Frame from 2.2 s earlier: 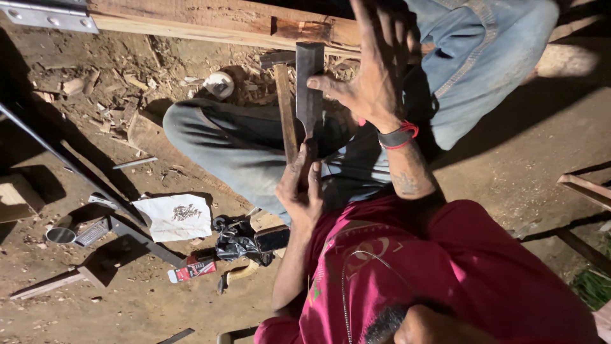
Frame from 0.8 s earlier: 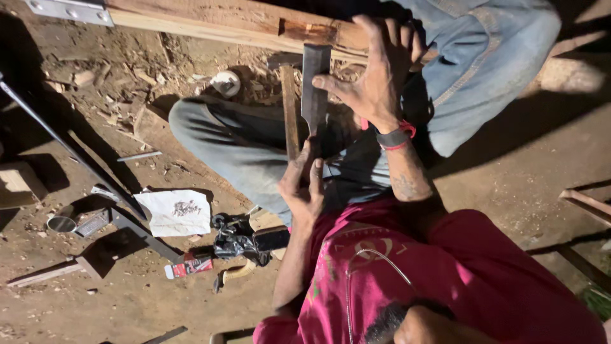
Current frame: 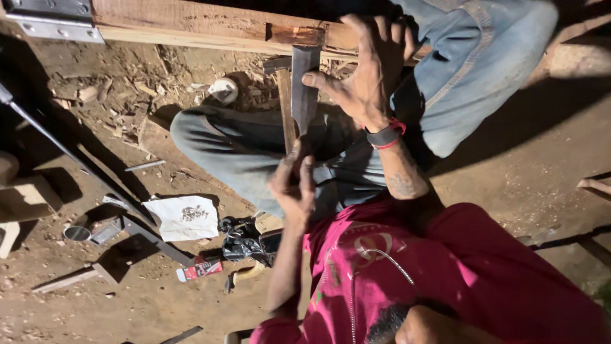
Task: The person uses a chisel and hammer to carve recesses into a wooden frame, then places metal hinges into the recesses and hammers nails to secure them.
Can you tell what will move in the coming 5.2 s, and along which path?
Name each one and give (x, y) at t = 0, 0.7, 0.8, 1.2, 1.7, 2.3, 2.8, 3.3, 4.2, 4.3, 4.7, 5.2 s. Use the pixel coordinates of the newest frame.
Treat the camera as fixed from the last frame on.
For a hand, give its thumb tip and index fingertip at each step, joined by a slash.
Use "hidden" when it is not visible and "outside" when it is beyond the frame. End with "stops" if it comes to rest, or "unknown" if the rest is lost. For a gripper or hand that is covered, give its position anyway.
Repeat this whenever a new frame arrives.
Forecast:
wide chisel with orange handle: (303, 112) (301, 106) (301, 106) (294, 115) (297, 114) (293, 110) (301, 110) (290, 108) (291, 112) (291, 112) (292, 111) (286, 107)
wooden frame with panel: (225, 27) (225, 28) (225, 28) (222, 37) (226, 35) (228, 34) (229, 32) (228, 28) (223, 41) (224, 40) (229, 39) (227, 30)
left hand: (309, 158)/(302, 142) (304, 147)/(295, 131) (303, 153)/(294, 136) (301, 163)/(290, 146) (306, 162)/(293, 144) (298, 159)/(289, 143) (305, 158)/(297, 142) (295, 152)/(286, 133) (303, 160)/(291, 141) (303, 160)/(290, 142) (301, 159)/(290, 141) (290, 152)/(281, 134)
right hand: (306, 82)/(348, 19) (308, 66)/(349, 15) (310, 70)/(348, 19) (289, 87)/(328, 9) (295, 80)/(331, 9) (291, 77)/(335, 12) (296, 76)/(336, 13) (297, 63)/(334, 15) (284, 77)/(325, 4) (284, 76)/(324, 4) (292, 69)/(330, 11) (291, 61)/(332, 15)

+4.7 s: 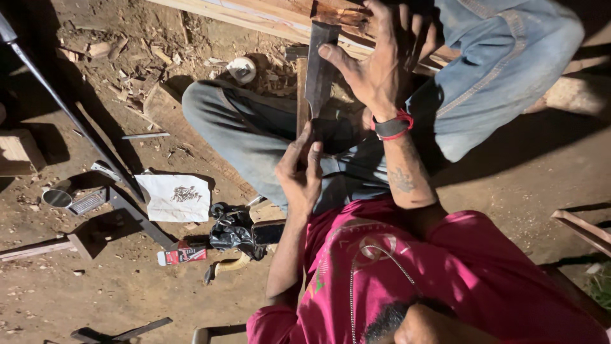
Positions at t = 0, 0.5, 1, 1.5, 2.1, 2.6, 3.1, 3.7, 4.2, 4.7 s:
wide chisel with orange handle: (315, 95) (310, 89) (323, 104) (321, 94) (322, 92) (316, 91) (333, 105) (330, 97) stops
left hand: (316, 145)/(307, 126) (309, 135)/(301, 116) (322, 151)/(314, 130) (322, 143)/(312, 125) (323, 142)/(314, 123) (316, 141)/(307, 120) (313, 155)/(309, 132) (323, 156)/(316, 129) (324, 155)/(319, 134) (320, 150)/(316, 130)
right hand: (322, 54)/(369, 2) (322, 45)/(369, 7) (327, 70)/outside (329, 64)/outside (330, 57)/outside (330, 56)/outside (361, 57)/(396, 4) (337, 77)/(392, 2) (334, 82)/(385, 10) (333, 73)/(380, 15)

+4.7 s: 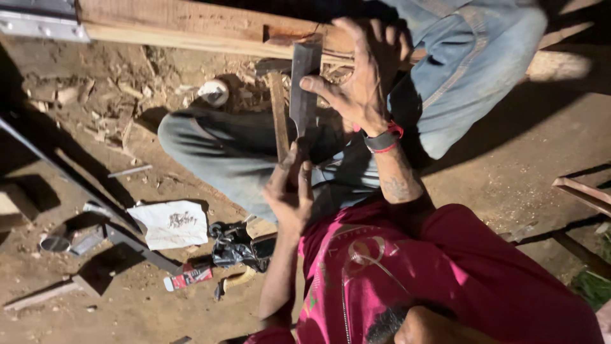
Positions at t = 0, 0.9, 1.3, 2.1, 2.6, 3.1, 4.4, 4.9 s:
wide chisel with orange handle: (302, 112) (287, 116) (287, 108) (294, 117) (301, 112) (300, 108) (282, 104) (252, 141)
left hand: (301, 163)/(294, 144) (292, 170)/(282, 150) (291, 162)/(281, 142) (296, 171)/(287, 150) (301, 167)/(293, 146) (300, 163)/(289, 142) (284, 158)/(275, 137) (267, 182)/(251, 161)
right hand: (302, 86)/(339, 23) (285, 94)/(326, 13) (288, 78)/(325, 22) (306, 91)/(362, 16) (303, 81)/(341, 26) (305, 78)/(340, 26) (287, 73)/(325, 19) (314, 50)/(335, 1)

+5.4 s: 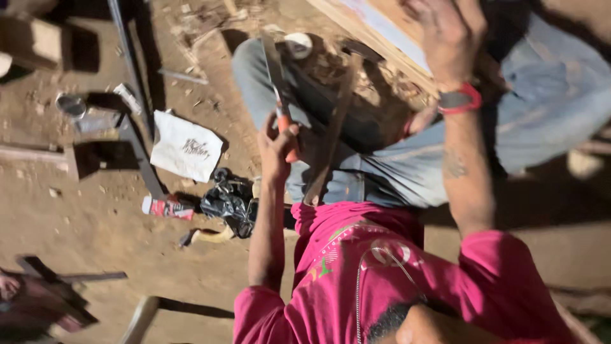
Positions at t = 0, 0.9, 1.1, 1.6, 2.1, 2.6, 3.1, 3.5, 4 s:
wide chisel with orange handle: (279, 96) (228, 97) stops
small metal hinge: (127, 97) (127, 97) (127, 97) (127, 97) (88, 95) (348, 93) (387, 54) (391, 42) (388, 42)
wooden frame with panel: (374, 6) (407, 30) (412, 21) (398, 6) (362, 4) outside stops
left hand: (292, 130)/(287, 112) (220, 150)/(212, 142) (220, 159)/(212, 152) (121, 99)/(110, 97) (99, 81)/(67, 75) (340, 94)/(337, 79) (382, 54)/(376, 52) (386, 40)/(376, 50) (386, 39)/(374, 47)

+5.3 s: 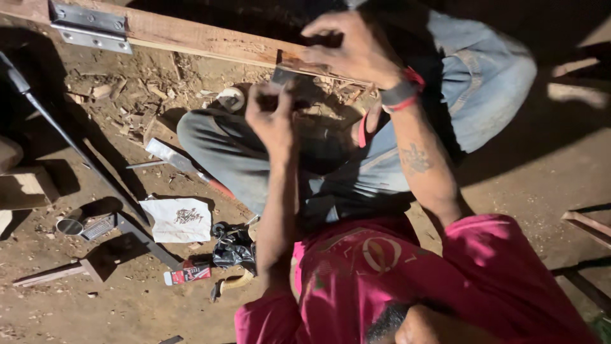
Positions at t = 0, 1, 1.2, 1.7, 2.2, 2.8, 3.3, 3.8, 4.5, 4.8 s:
wide chisel with orange handle: (186, 167) (191, 170) (164, 184) (300, 124) (303, 127) (305, 126) (307, 124) (302, 125) (307, 114) (296, 131)
small metal hinge: (291, 82) (254, 80) stops
left hand: (284, 86)/(278, 94) (221, 174)/(206, 174) (194, 201)/(186, 195) (297, 176)/(292, 150) (297, 179)/(294, 154) (297, 182)/(293, 156) (298, 179)/(295, 154) (298, 179)/(293, 155) (305, 163)/(298, 144) (295, 176)/(288, 154)
right hand: (303, 53)/(305, 34) (366, 46)/(366, 26) (353, 63)/(362, 25) (323, 102)/(368, 33) (315, 102)/(359, 36) (317, 103)/(358, 41) (319, 100)/(358, 48) (316, 99)/(354, 46) (320, 88)/(355, 41) (328, 97)/(358, 42)

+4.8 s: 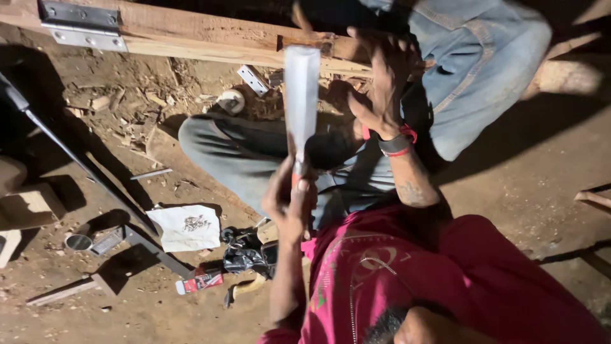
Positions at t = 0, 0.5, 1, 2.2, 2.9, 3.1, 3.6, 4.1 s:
wide chisel with orange handle: (301, 129) (301, 119) (304, 116) (292, 118) (290, 114) (294, 126) (308, 116) (309, 118)
left hand: (303, 174)/(293, 153) (302, 172)/(293, 149) (306, 166)/(296, 147) (291, 169)/(283, 148) (291, 166)/(282, 146) (293, 175)/(284, 155) (310, 170)/(302, 148) (309, 168)/(301, 150)
right hand: (330, 91)/(358, 32) (307, 92)/(345, 24) (310, 88)/(344, 33) (291, 88)/(327, 30) (303, 77)/(335, 22) (357, 54)/(377, 8) (316, 89)/(350, 37) (315, 91)/(349, 38)

